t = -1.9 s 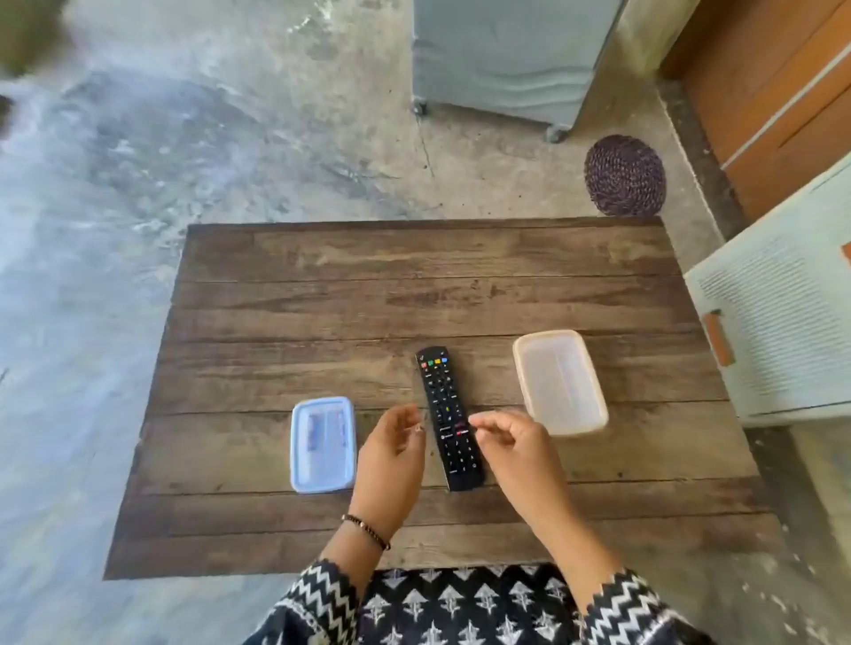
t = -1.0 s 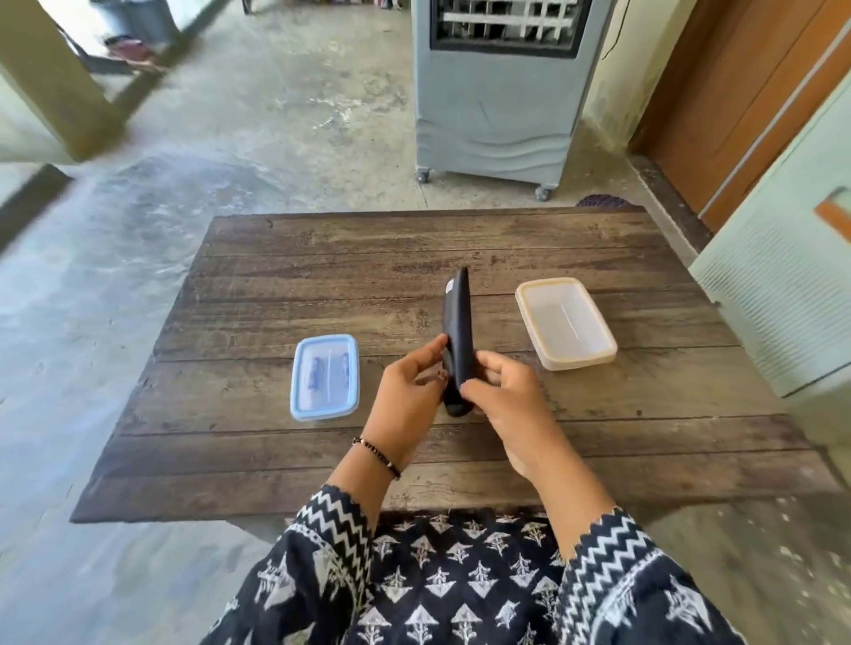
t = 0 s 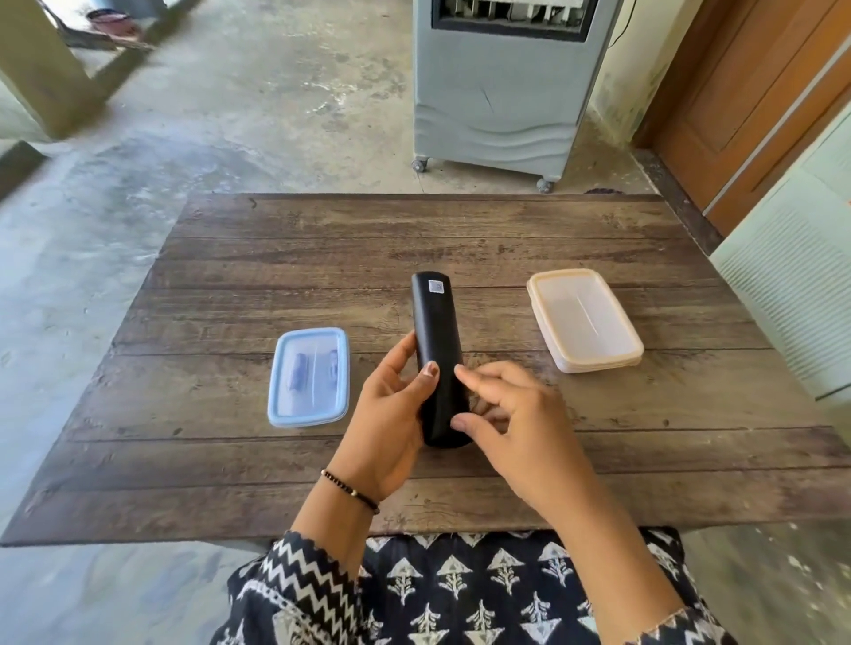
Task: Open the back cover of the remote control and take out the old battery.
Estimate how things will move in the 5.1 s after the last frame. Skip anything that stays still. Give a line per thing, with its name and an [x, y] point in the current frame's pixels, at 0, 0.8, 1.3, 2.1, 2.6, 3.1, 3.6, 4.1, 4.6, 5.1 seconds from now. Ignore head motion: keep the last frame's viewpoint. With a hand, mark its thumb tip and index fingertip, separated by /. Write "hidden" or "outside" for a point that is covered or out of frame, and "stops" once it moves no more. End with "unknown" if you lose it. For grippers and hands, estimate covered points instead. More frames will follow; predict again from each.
black remote control: [439, 356] [431, 361] [433, 374] [440, 389] [442, 384] [441, 385] [443, 387] [435, 383] [433, 390] [425, 384]
black battery cover: [447, 402] [438, 412] [448, 432] [525, 426] [563, 423] [574, 433] stops
left hand: [437, 368]/[440, 330] [435, 374]/[444, 341] [433, 387]/[441, 349] [435, 403]/[434, 368] [439, 399]/[435, 364] [443, 402]/[439, 361] [445, 408]/[446, 363] [436, 399]/[441, 361] [434, 405]/[435, 366] [428, 397]/[433, 363]
right hand: [451, 415]/[453, 357] [467, 433]/[454, 397] [444, 435]/[433, 391] [568, 449]/[567, 410] [566, 465]/[566, 433] [459, 440]/[461, 431] [449, 438]/[455, 422] [454, 444]/[459, 435] [450, 446]/[448, 425] [446, 439]/[439, 419]

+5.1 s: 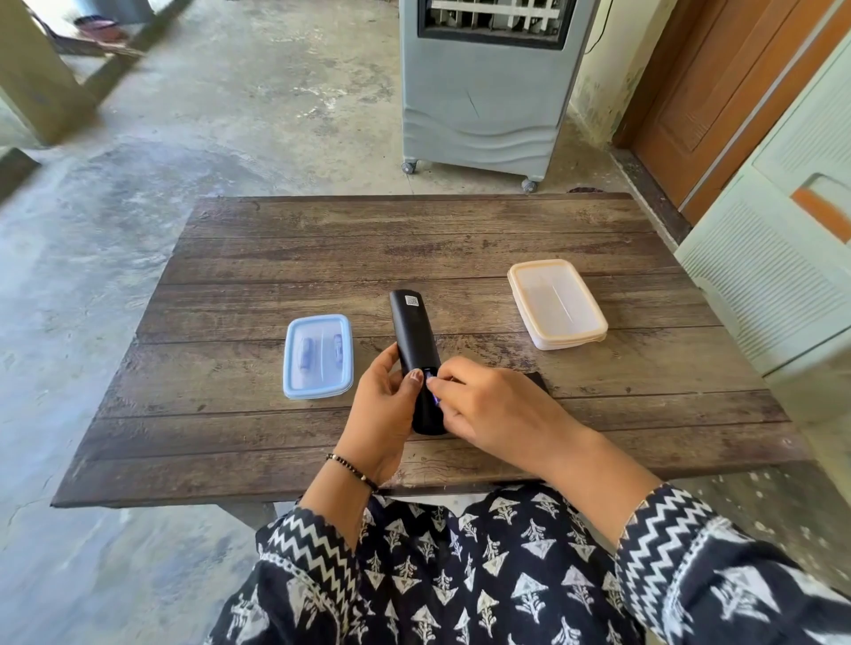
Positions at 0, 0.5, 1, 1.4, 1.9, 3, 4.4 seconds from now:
black remote control: [419, 359] [423, 361] [427, 364] [422, 316] [431, 332] [429, 359] [440, 369]
blue battery: [431, 386] [465, 379] [522, 394] stops
blue battery: hidden hidden hidden hidden hidden [539, 382] [509, 401]
left hand: [422, 369]/[426, 341] [422, 372]/[420, 343] [425, 376]/[423, 344] [425, 363]/[413, 310] [435, 365]/[429, 321] [431, 371]/[420, 341] [439, 373]/[421, 334]
right hand: [438, 400]/[432, 387] [475, 386]/[467, 372] [515, 421]/[533, 429] [470, 390]/[463, 374] [463, 382]/[447, 364] [535, 386]/[541, 374] [499, 393]/[504, 384]

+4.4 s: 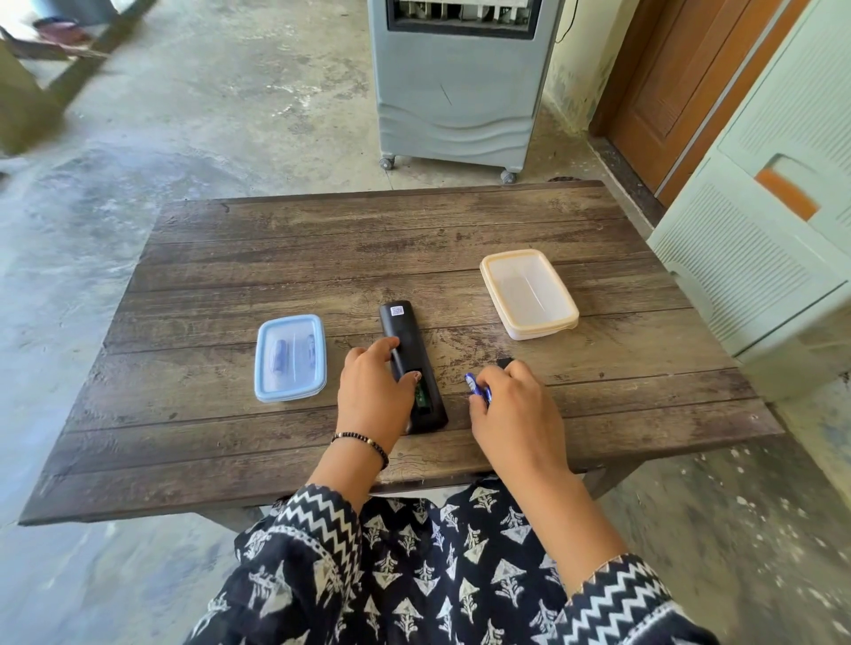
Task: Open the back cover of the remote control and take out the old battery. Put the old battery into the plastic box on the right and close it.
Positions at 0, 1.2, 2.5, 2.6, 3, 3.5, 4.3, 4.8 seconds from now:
black remote control: [412, 364] [456, 337] stops
larger white plastic box: [528, 298] [509, 299] [505, 299] [506, 299] [524, 307] [528, 297] [509, 289] [509, 289]
clear lid with orange rim: [529, 291] [517, 283] [533, 275] [535, 273] [546, 255] [617, 262] [611, 311] [611, 311]
left hand: [413, 368]/[394, 330] [519, 342]/[452, 241] [537, 329]/[480, 239] [539, 331]/[484, 242] [550, 352]/[490, 260] [542, 352]/[521, 289] [489, 355]/[471, 309] [492, 399]/[480, 355]
right hand: [473, 385]/[478, 375] [550, 329]/[549, 305] [520, 318]/[520, 305] [525, 310]/[523, 303] [557, 259]/[547, 259] [664, 261]/[655, 255] [546, 351]/[545, 328] [483, 407]/[477, 357]

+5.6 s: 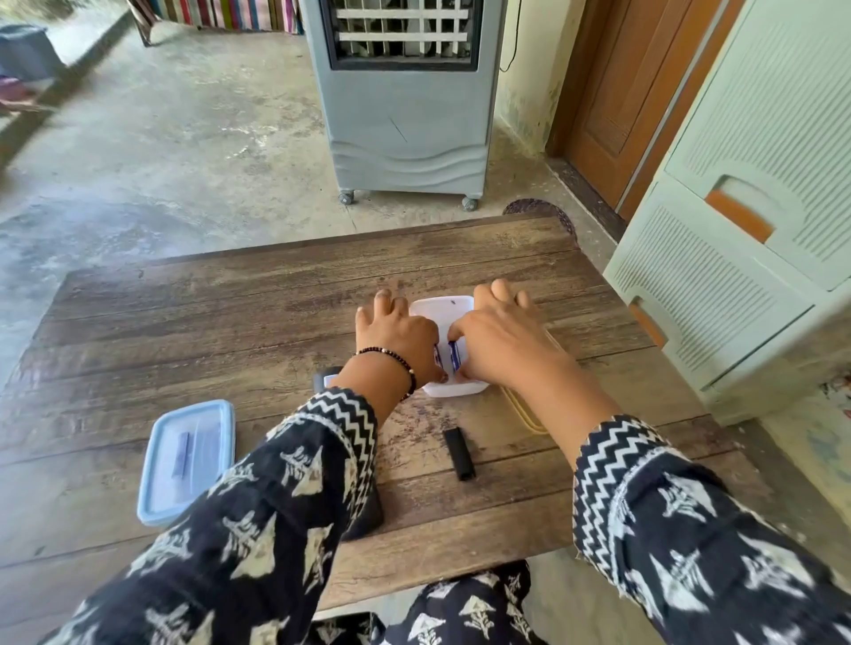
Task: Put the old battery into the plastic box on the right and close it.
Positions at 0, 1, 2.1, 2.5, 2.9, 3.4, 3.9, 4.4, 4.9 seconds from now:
blue battery: [437, 356] [426, 365] [430, 394] [432, 385] [431, 384] [435, 372] [449, 420] [452, 443] [441, 421]
blue battery: [455, 354] [472, 357] [475, 381] [477, 379] [479, 378] [483, 363] [495, 407] [495, 431] [492, 409]
larger white plastic box: [448, 346] [452, 346] [449, 374] [451, 371] [452, 372] [458, 365] [467, 384] [481, 403] [470, 384]
clear lid with orange rim: [529, 406] [560, 366] [464, 371] [449, 373] [449, 373] [455, 363] [467, 384] [481, 403] [471, 383]
left hand: [451, 370]/[435, 337] [414, 367]/[412, 348] [433, 370]/[423, 396] [439, 383]/[423, 402] [439, 390]/[426, 397] [443, 391]/[433, 398] [407, 285]/[437, 345] [423, 307]/[438, 362] [411, 295]/[425, 351]
right hand: [461, 346]/[447, 334] [543, 389]/[540, 392] [516, 338]/[507, 329] [497, 353]/[495, 338] [499, 356]/[493, 336] [505, 337]/[500, 345] [496, 338]/[503, 409] [486, 303]/[488, 376] [491, 378]/[494, 398]

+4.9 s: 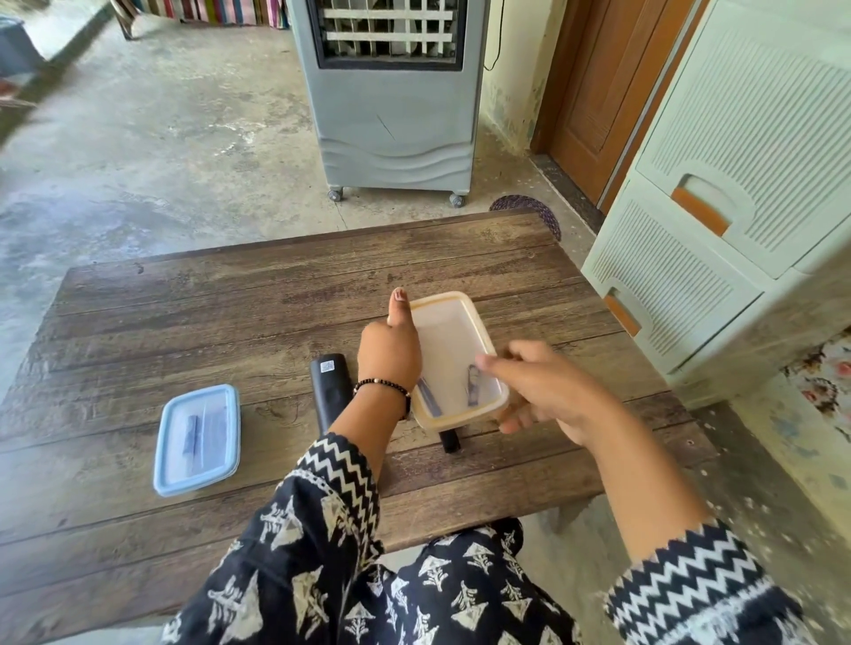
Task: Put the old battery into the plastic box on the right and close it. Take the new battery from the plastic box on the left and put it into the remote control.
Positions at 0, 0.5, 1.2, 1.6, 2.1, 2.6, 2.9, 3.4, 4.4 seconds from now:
blue battery: [428, 398] [476, 365] hidden hidden hidden hidden hidden hidden hidden
blue battery: [473, 386] [511, 354] [540, 236] [539, 228] [539, 222] hidden hidden hidden hidden
larger white plastic box: [453, 364] [490, 334] [525, 228] stops
clear lid with orange rim: [453, 360] [491, 328] [526, 220] [526, 213] stops
smaller white plastic box: [197, 442] [197, 442] [197, 442] [197, 442] [197, 442] [197, 442] [197, 442] [211, 447] [219, 456]
clear lid with blue rim: [195, 439] [195, 439] [195, 439] [195, 439] [195, 439] [195, 439] [195, 439] [208, 441] [216, 449]
left hand: [400, 285]/[414, 336] [468, 352]/[452, 325] [508, 233]/[499, 226] [508, 224]/[498, 219] [480, 243]/[492, 240] [363, 356]/[377, 348] [185, 476]/[194, 457] [193, 505]/[171, 470] [212, 508]/[175, 420]
right hand: [472, 358]/[475, 376] [525, 339]/[525, 330] [559, 234]/[558, 226] [553, 224]/[554, 222] [560, 252]/[556, 242] [440, 368]/[423, 368] [298, 459]/[269, 466] [244, 456]/[244, 439] [240, 496]/[222, 473]

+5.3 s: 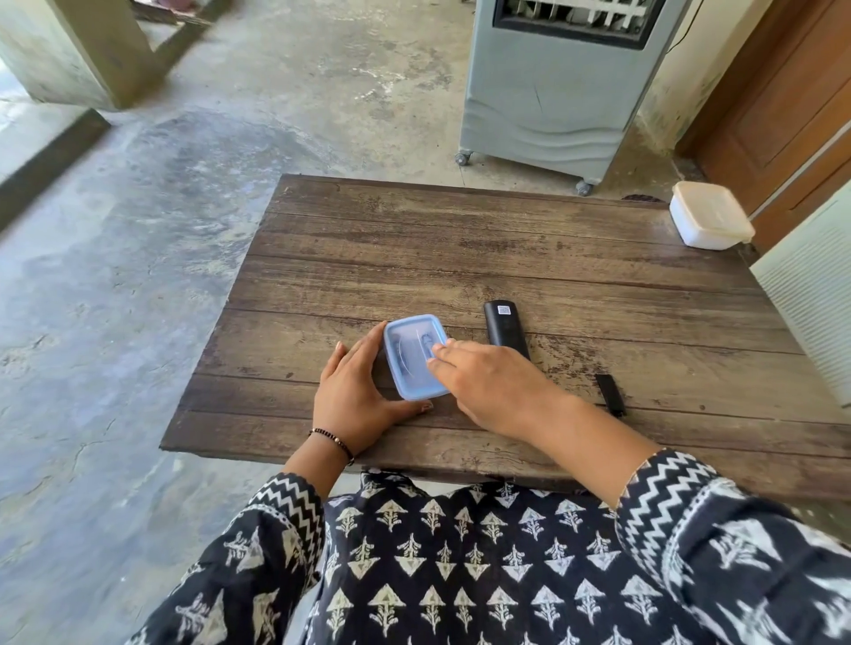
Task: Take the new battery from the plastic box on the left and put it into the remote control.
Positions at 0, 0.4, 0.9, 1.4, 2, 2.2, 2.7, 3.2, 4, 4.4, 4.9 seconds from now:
black remote control: [509, 343] [509, 343] [509, 343] [509, 343] [509, 343] [509, 343] [509, 343] [509, 343] [512, 335] [488, 355] [504, 365]
smaller white plastic box: [418, 363] [420, 365] [404, 365] stops
clear lid with blue rim: [418, 356] [420, 350] [402, 284] [417, 294] stops
blue and white battery: [428, 347] [428, 347] [428, 347] [428, 347] [407, 356] [406, 356] [416, 355] [598, 373] [621, 394] [554, 406] [543, 400]
left hand: [435, 398]/[387, 315] [430, 397]/[383, 316] [407, 416]/[374, 327] [406, 417]/[369, 327] [409, 410]/[372, 326] [410, 411]/[373, 328] [413, 421]/[369, 329] [516, 371]/[508, 342] [534, 368]/[514, 362] [480, 352]/[506, 354] [495, 364]/[523, 359]
right hand: [463, 373]/[432, 357] [458, 365]/[443, 355] [442, 287]/[436, 270] [450, 318]/[439, 315] [416, 356]/[406, 341] [415, 351]/[402, 335] [419, 373]/[415, 336] [570, 397]/[586, 356] [582, 413]/[588, 368] [533, 419]/[531, 390] [525, 402]/[523, 396]

